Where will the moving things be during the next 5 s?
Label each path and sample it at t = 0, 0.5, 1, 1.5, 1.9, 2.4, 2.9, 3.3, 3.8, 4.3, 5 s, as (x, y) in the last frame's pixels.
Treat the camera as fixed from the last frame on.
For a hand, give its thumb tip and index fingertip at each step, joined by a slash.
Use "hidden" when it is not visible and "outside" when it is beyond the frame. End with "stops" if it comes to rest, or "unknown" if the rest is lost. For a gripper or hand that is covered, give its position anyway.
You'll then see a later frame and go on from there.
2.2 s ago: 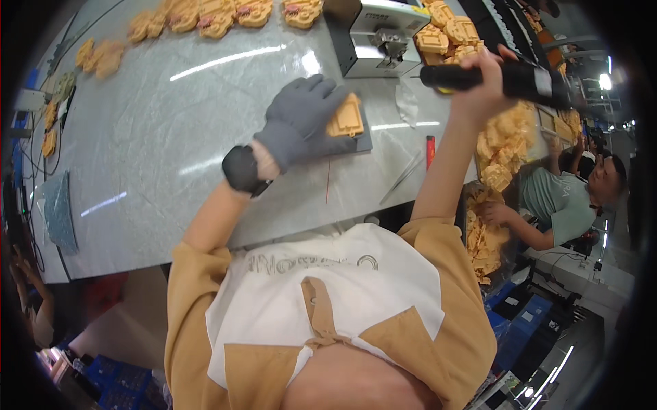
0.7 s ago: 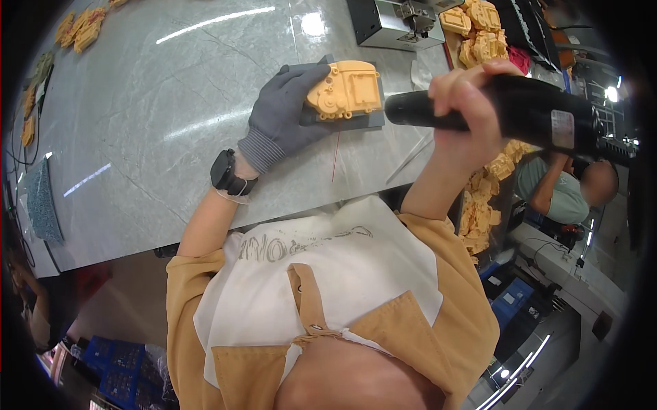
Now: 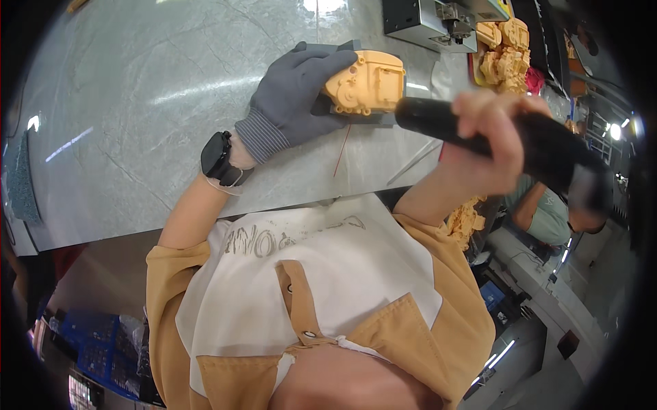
black electric screwdriver: (508, 138) (458, 165) (487, 170) (482, 163) (482, 164) (488, 148) (474, 126) (482, 116) (539, 43) (536, 136) (510, 131)
left hand: (344, 109)/(354, 56) (339, 109)/(352, 54) (344, 140)/(355, 90) (340, 134)/(343, 121) (348, 130)/(350, 79) (352, 111)/(354, 59) (351, 112)/(356, 62) (357, 116)/(355, 63) (349, 113)/(348, 52) stops
right hand: (500, 119)/(527, 88) (429, 151)/(455, 122) (507, 181)/(544, 146) (503, 171)/(539, 128) (504, 169)/(541, 127) (479, 129)/(516, 88) (454, 100)/(501, 74) (421, 95)/(466, 62) (529, 17)/(549, 19) (533, 123)/(559, 86) (483, 110)/(522, 89)

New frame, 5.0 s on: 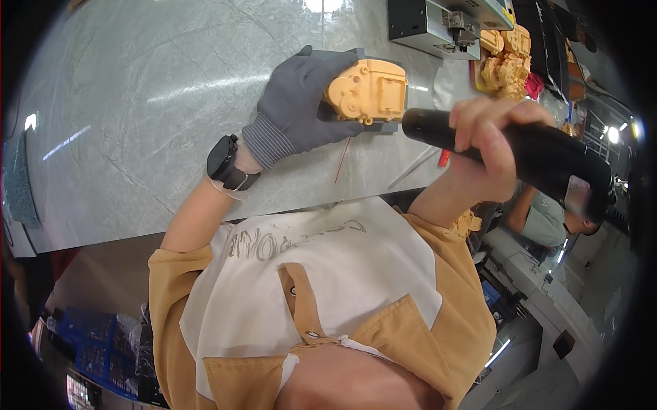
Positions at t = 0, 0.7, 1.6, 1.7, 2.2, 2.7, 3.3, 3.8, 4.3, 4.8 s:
black electric screwdriver: (513, 147) (561, 63) (540, 127) (535, 142) (510, 46) (520, 88) (505, 186) (500, 172) (493, 212) (495, 200)
orange plastic housing: (366, 91) (366, 91) (366, 91) (366, 89) (366, 91) (366, 94) (127, 201) hidden hidden hidden
orange plastic housing: hidden outside outside outside outside outside outside outside outside (377, 90)
left hand: (354, 123)/(356, 58) (353, 124)/(356, 56) (352, 121)/(357, 55) (352, 123)/(358, 57) (353, 122)/(362, 57) (353, 123)/(357, 56) (117, 242)/(98, 185) (69, 208)/(46, 222) outside (385, 83)/(404, 46)
right hand: (489, 125)/(527, 106) (550, 37)/(565, 39) (529, 100)/(550, 77) (520, 117)/(546, 82) (461, 18)/outside (470, 56)/(503, 42) (524, 184)/(534, 175) (514, 164)/(524, 153) (506, 206)/(516, 199) (510, 192)/(520, 183)

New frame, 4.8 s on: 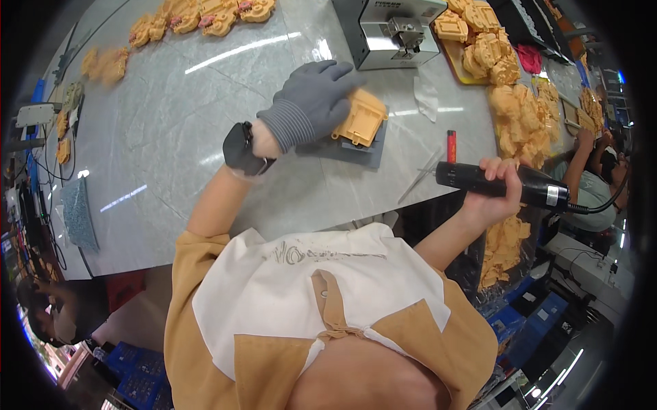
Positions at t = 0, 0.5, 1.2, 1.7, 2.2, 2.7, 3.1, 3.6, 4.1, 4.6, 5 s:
black electric screwdriver: (501, 183) (490, 173) (457, 3) (490, 121) (475, 73) (457, 150) (460, 154) (468, 149) (456, 142) (452, 144) (442, 134)
orange plastic housing: (357, 116) (355, 124) (345, 133) (347, 131) (345, 130) (338, 129) (340, 130) (345, 131) stops
left hand: (354, 108)/(363, 71) (344, 149)/(365, 100) (344, 162)/(346, 107) (340, 164)/(329, 113) (342, 164)/(328, 111) (352, 166)/(338, 152) (347, 173)/(343, 155) (354, 160)/(348, 110) stops
right hand: (512, 169)/(522, 156) (500, 158)/(507, 144) outside (481, 97)/(508, 78) (457, 49)/(477, 47) (503, 152)/(522, 97) (508, 155)/(523, 97) (476, 146)/(499, 88) (442, 132)/(469, 86) (434, 134)/(463, 90) (415, 125)/(441, 90)

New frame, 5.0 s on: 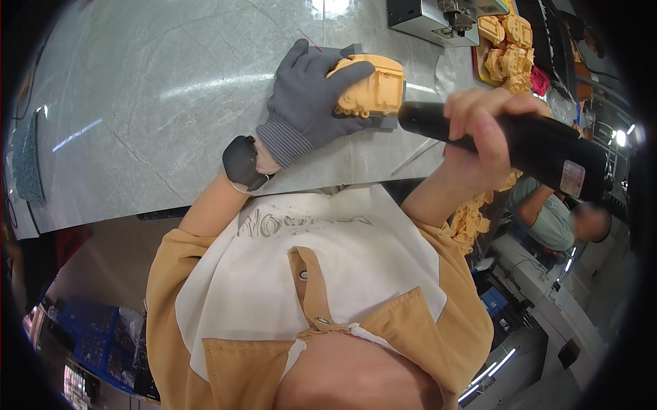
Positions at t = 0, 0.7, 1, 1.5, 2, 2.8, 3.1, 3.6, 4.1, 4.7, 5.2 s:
black electric screwdriver: (505, 136) (561, 60) (539, 76) (480, 140) (446, 104) (544, 49) (523, 136) (501, 71) (498, 73) (495, 75) (504, 88)
left hand: (359, 118)/(371, 66) (344, 121)/(357, 60) (343, 119)/(354, 55) (350, 114)/(358, 51) (370, 128)/(358, 56) (347, 117)/(359, 57) (352, 117)/(360, 54) (357, 116)/(357, 54) (352, 114)/(355, 53) (355, 114)/(355, 50) (343, 90)/(345, 78)
right hand: (483, 116)/(518, 96) (555, 30)/(571, 34) (529, 45)/(543, 36) (454, 119)/(507, 82) (424, 72)/(454, 53) (526, 17)/(544, 19) (518, 119)/(556, 91) (479, 38)/(511, 20) (491, 53)/(518, 23) (494, 56)/(519, 22) (528, 81)/(547, 34)

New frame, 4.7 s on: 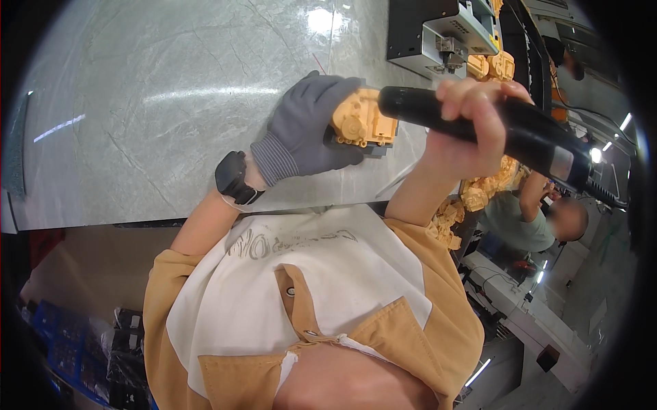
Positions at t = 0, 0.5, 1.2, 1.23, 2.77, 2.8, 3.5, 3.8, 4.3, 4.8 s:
black electric screwdriver: (485, 121) (490, 132) (498, 122) (499, 118) (498, 182) (496, 183) (458, 118) (460, 104) (461, 111) (463, 132)
orange plastic housing: (364, 118) (363, 118) (363, 116) (363, 116) (373, 120) (380, 124) (140, 233) hidden hidden hidden
left hand: (352, 140)/(360, 82) (346, 118)/(349, 107) (357, 124)/(346, 72) (358, 126)/(346, 71) (362, 130)/(361, 72) (361, 135)/(366, 79) (137, 233)/(133, 221) (119, 207)/(109, 211) unknown
right hand: (486, 107)/(511, 78) (511, 128)/(532, 90) (504, 110)/(525, 75) (501, 105)/(522, 72) (509, 171)/(522, 157) (506, 168)/(519, 155) (449, 97)/(467, 95) (449, 81)/(464, 78) (458, 89)/(469, 87) (458, 109)/(469, 110)

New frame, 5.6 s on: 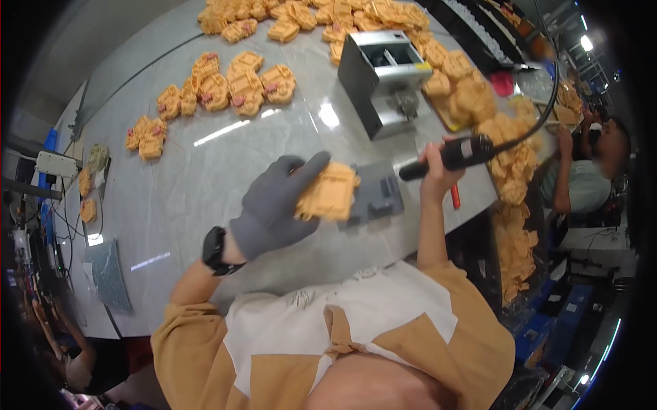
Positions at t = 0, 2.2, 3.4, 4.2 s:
black electric screwdriver: (449, 157) (570, 237) (453, 73) (452, 80)
orange plastic housing: (327, 192) (425, 176) (365, 183) (363, 184)

